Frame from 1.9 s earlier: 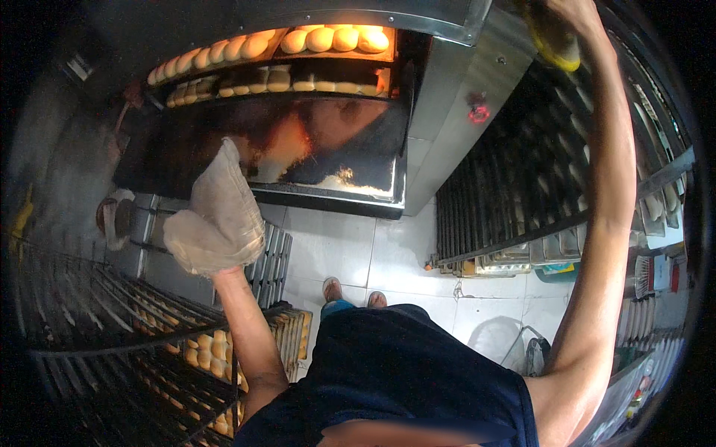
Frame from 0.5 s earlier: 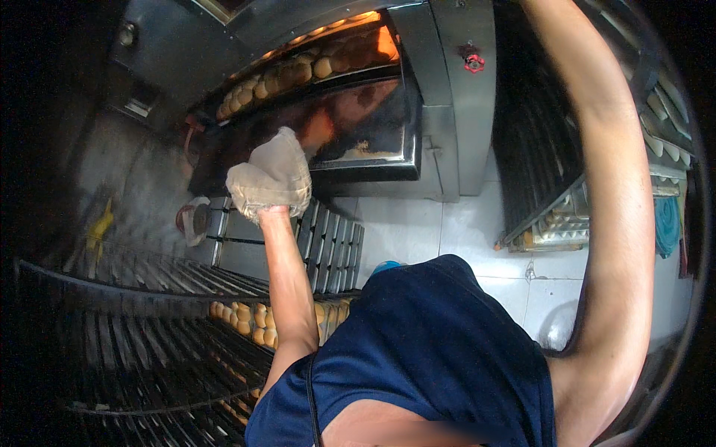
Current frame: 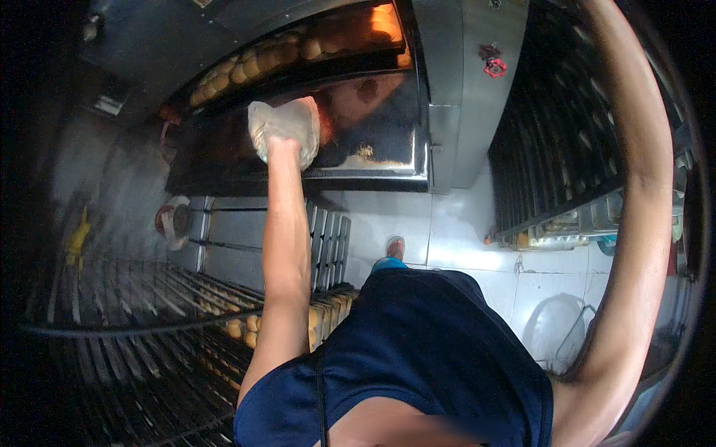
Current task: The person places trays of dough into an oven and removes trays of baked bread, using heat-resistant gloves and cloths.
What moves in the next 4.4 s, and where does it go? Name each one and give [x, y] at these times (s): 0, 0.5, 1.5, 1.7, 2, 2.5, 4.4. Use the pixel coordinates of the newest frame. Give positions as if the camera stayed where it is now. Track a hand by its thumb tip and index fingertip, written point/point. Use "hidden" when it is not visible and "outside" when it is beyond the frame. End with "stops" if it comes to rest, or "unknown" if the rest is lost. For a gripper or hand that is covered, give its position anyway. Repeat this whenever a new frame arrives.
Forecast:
yellow oven cloth: hidden [471, 4] [422, 143] [422, 170] [425, 220] [410, 260] outside
metal tray of baked buns: [347, 39] [337, 31] [335, 37] [329, 49] [314, 108] [277, 279] outside
left hand: [296, 108]/[280, 104] [329, 54]/[318, 52] [314, 71]/[301, 66] [314, 89]/[302, 89] [308, 171]/[295, 175] [305, 332]/[290, 324] outside

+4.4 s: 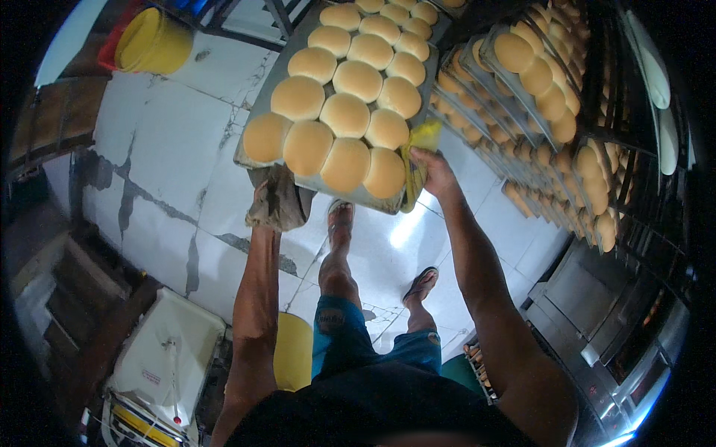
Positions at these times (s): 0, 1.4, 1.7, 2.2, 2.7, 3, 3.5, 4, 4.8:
yellow oven cloth: [418, 159] [444, 303] [465, 339] [560, 349] [610, 367] [609, 343] [610, 346] [616, 339] [616, 336]
metal tray of baked buns: [345, 98] [422, 35] stops
metal tray of baked buns: [644, 304] [644, 304] [644, 304] [644, 304] [644, 304] [644, 304] [639, 305] [641, 298] [627, 322]
left hand: [280, 183]/[285, 167] [417, 173]/[411, 147] [492, 303]/[487, 276] [576, 351]/[578, 335] [620, 332]/[625, 320] [640, 322]/[643, 319] [642, 290]/[640, 291] [639, 289]/[639, 289] [645, 289]/[642, 289]
right hand: [415, 149]/[408, 143] [449, 305]/[444, 299] [470, 337]/[464, 332] [561, 350]/[562, 343] [609, 366]/[613, 367] [607, 340]/[613, 340] [608, 343]/[614, 342] [618, 341]/[614, 338] [619, 342]/[618, 338]

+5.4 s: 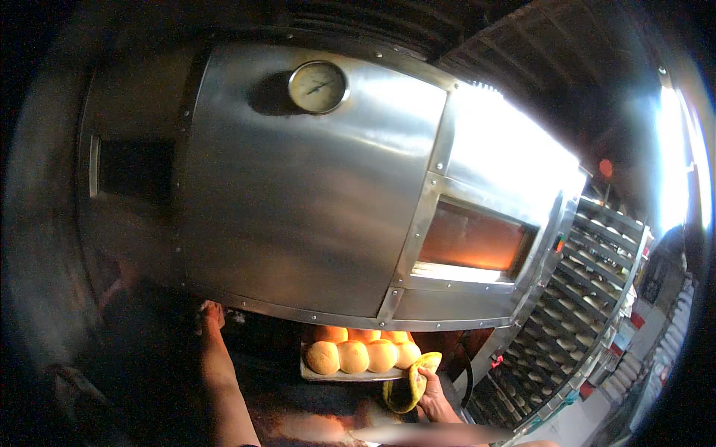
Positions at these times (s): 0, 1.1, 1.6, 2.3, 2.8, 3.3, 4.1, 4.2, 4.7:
yellow oven cloth: [411, 382] [506, 429] [563, 434] [601, 439] hidden hidden hidden hidden hidden
metal tray of baked buns: [358, 351] [455, 417] outside hidden hidden hidden hidden hidden hidden
left hand: [218, 320]/[210, 318] outside outside unknown
right hand: [419, 369]/[413, 365] [514, 410]/[502, 408] [576, 414]/[563, 415] [613, 424]/[602, 430] unknown

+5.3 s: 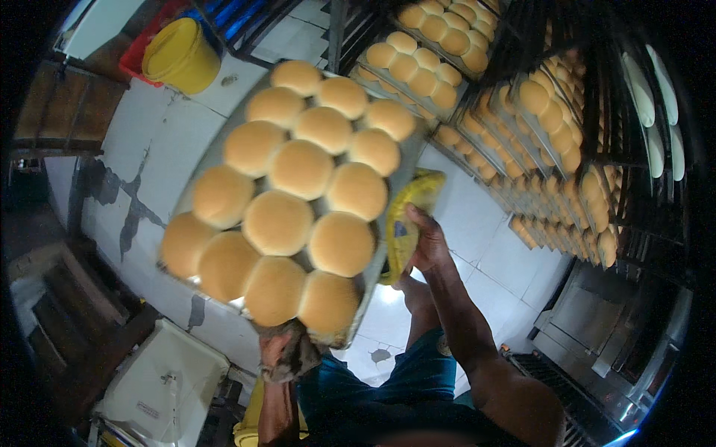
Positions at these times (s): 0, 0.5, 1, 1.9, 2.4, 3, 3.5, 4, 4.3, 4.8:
yellow oven cloth: [405, 223] [458, 157] [464, 129] [455, 134] [491, 280] [511, 327] [561, 337] [553, 377] [573, 389] [590, 350]
metal tray of baked buns: [293, 196] [381, 124] [394, 97] [398, 91] [430, 53] [456, 55] [456, 55] [456, 55] hidden hidden
left hand: [290, 329]/[287, 317] [357, 215]/[362, 208] [364, 182]/[371, 175] [383, 175]/[382, 167] [417, 97]/[423, 97] [423, 238]/[435, 234] [526, 246]/[518, 234] [594, 313]/[591, 306] [607, 295]/[608, 300] [618, 304]/[618, 302]
right hand: [409, 211]/[397, 200] [459, 149]/[451, 142] [466, 123]/[461, 116] [463, 125]/[455, 121] [493, 273]/[491, 273] [512, 320]/[509, 317] [566, 333]/[564, 326] [557, 375]/[554, 372] [574, 386]/[573, 386] [592, 350]/[588, 350]

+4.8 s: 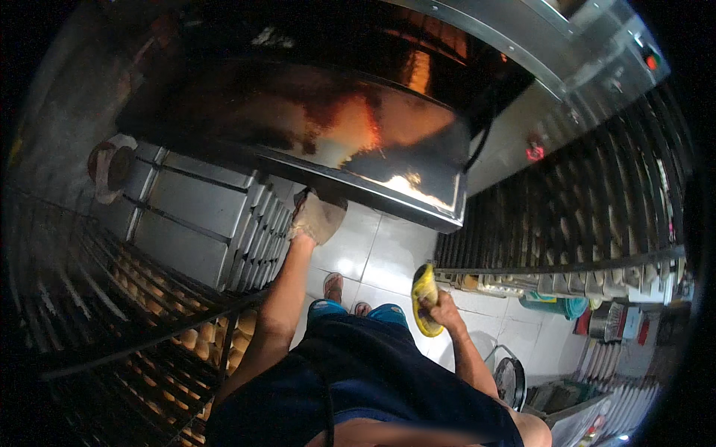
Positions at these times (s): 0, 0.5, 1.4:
yellow oven cloth: [425, 299] [445, 302] [631, 73]
steel oven door: [302, 129] [301, 137] [518, 61]
left hand: [333, 200]/[330, 184] [346, 156]/[334, 141] [376, 72]/[363, 44]
right hand: [425, 300]/[427, 291] [441, 298]/[443, 286] [633, 80]/[635, 63]

